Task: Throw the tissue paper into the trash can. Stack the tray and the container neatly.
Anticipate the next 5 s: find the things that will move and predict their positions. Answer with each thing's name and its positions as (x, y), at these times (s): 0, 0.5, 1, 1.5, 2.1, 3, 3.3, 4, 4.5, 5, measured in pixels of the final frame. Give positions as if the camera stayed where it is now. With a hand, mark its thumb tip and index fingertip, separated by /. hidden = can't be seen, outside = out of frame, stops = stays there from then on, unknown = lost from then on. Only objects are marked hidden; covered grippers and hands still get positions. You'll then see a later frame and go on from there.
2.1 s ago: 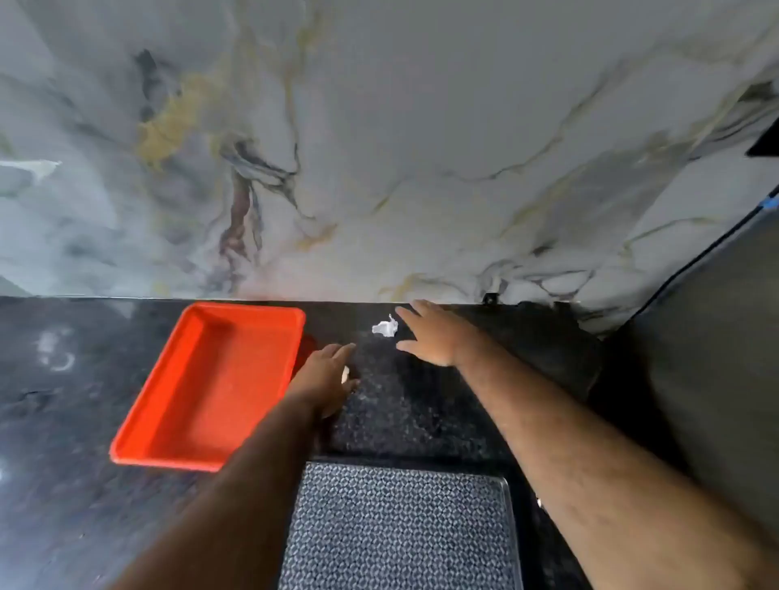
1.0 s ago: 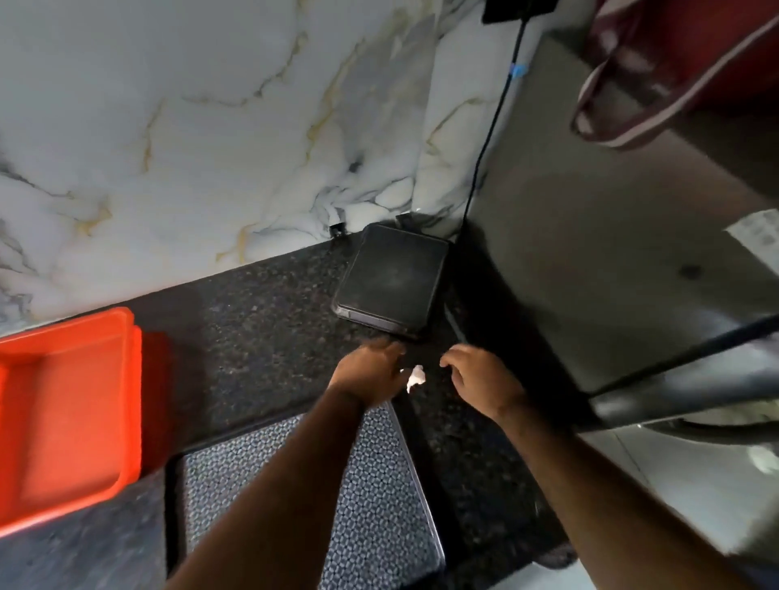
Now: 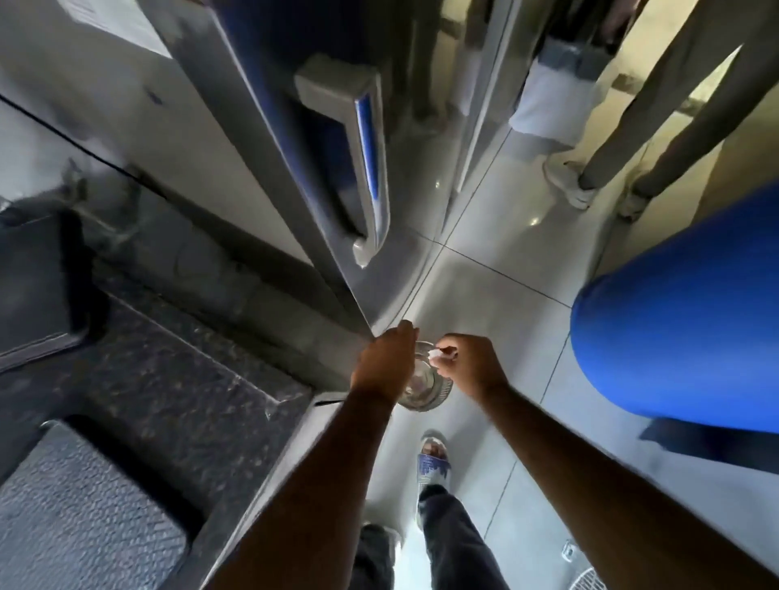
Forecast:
crumpled white tissue: (436, 354) (439, 380) hidden hidden hidden hidden hidden hidden hidden hidden
large black patterned tray: (79, 517) (79, 517) (79, 517) (79, 517) (79, 517) (111, 546) (114, 552) (151, 555) stops
left hand: (415, 336)/(410, 338) (423, 372)/(421, 370) (418, 376)/(412, 364) (397, 346)/(372, 299) outside outside outside outside outside outside
right hand: (436, 364)/(439, 361) (435, 385)/(435, 379) (441, 392)/(453, 363) (399, 383)/(420, 302) (44, 501)/(31, 379) (131, 499)/(147, 474) outside/(7, 494) outside outside outside/(31, 526)

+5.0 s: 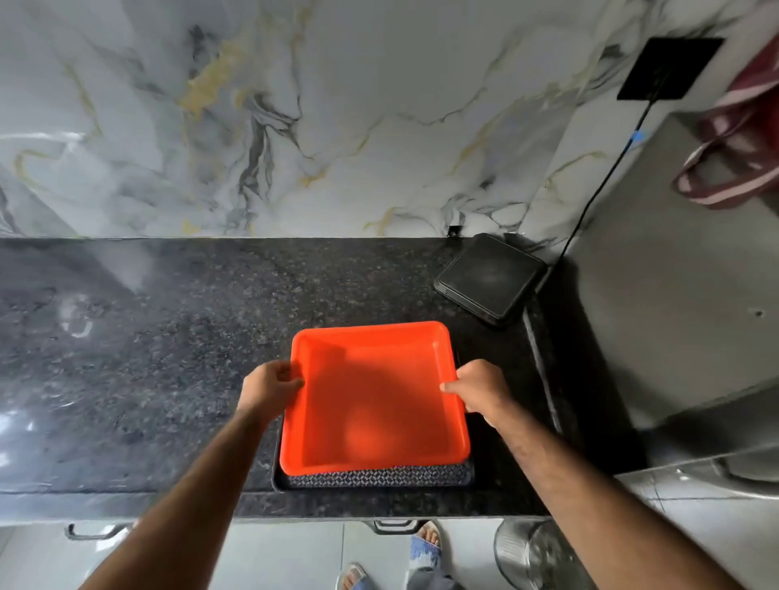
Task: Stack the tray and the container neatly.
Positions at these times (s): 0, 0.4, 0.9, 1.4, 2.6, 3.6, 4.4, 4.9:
orange plastic container: (374, 399) (373, 420) stops
small black tray: (491, 279) (491, 279) (489, 277) (479, 285) (396, 323) (376, 419) stops
left hand: (302, 386)/(300, 378) (305, 404)/(300, 397) (389, 333)/(369, 323) (476, 294)/(472, 300) (341, 322)/(335, 317) (319, 416)/(321, 416) (300, 535)/(254, 496) outside/(396, 546)
right hand: (440, 391)/(457, 399) (442, 418)/(455, 429) (493, 314)/(507, 318) (517, 253)/(534, 252) (450, 310)/(454, 305) (388, 452)/(415, 446) (460, 560)/(495, 497) (456, 568)/(495, 498)

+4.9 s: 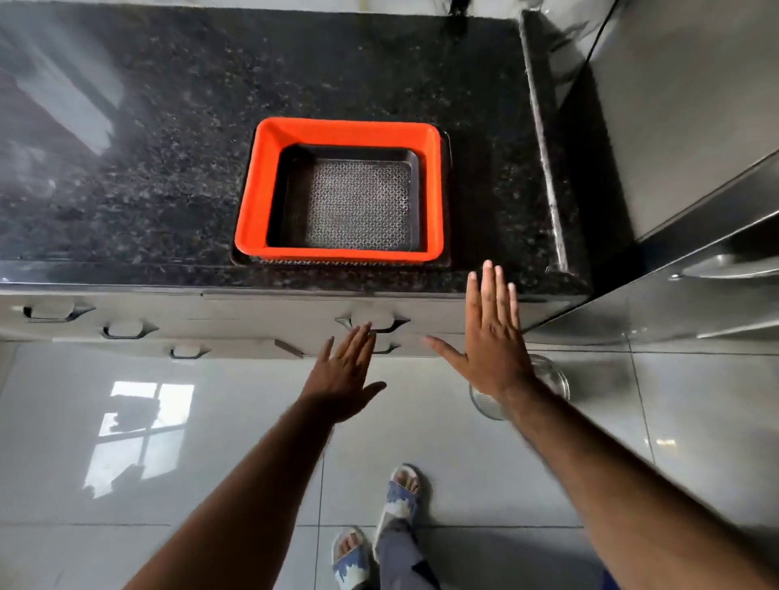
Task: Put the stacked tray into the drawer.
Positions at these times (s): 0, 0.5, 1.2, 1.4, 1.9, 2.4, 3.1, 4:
orange plastic container: (343, 191) (343, 191) (343, 191) (343, 191) (343, 191) (343, 191) (368, 199) (401, 412)
large black patterned tray: (343, 197) (343, 197) (343, 197) (343, 197) (343, 197) (343, 197) (367, 206) (404, 413)
small black tray: (347, 198) (347, 198) (347, 198) (347, 198) (347, 198) (347, 198) (367, 205) (403, 423)
wire basket drawer with beige front: (372, 315) (372, 347) (380, 527) stops
left hand: (385, 382)/(369, 334) (387, 403)/(372, 360) (279, 554)/(264, 477) outside/(262, 512) (273, 506)/(236, 436) (214, 210)/(218, 227) (252, 234)/(240, 219) (298, 450)/(292, 458)
right hand: (428, 336)/(477, 275) (436, 371)/(476, 311) (438, 546)/(487, 467) (439, 589)/(489, 501) (454, 533)/(504, 449) (465, 220)/(472, 209) (504, 237)/(504, 216) (501, 390)/(493, 431)

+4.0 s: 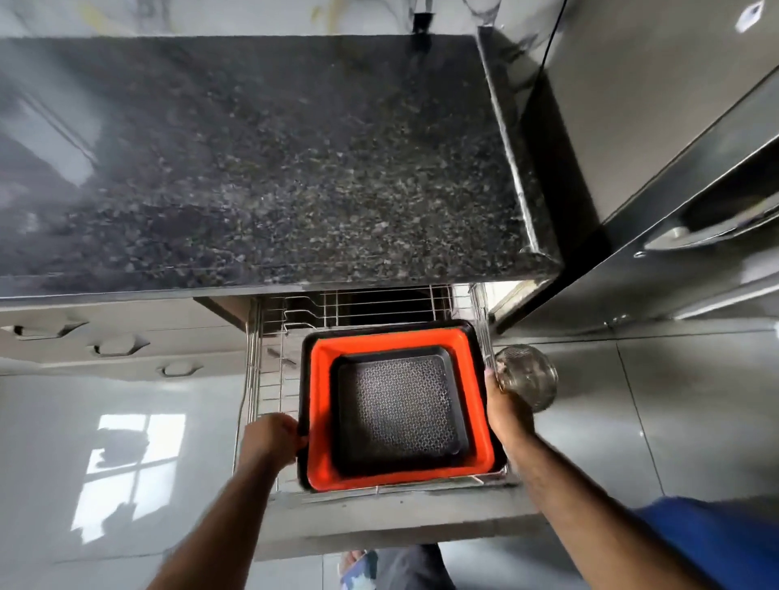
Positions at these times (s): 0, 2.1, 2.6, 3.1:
orange plastic container: (397, 408) (402, 341) (402, 341) hidden
large black patterned tray: (399, 409) (402, 343) (402, 343) hidden
wire basket drawer with beige front: (396, 521) (374, 509) (360, 358) (356, 290)
right hand: (489, 369)/(486, 412) (590, 448)/(549, 448) (564, 296)/(525, 308) (507, 186)/(495, 222)

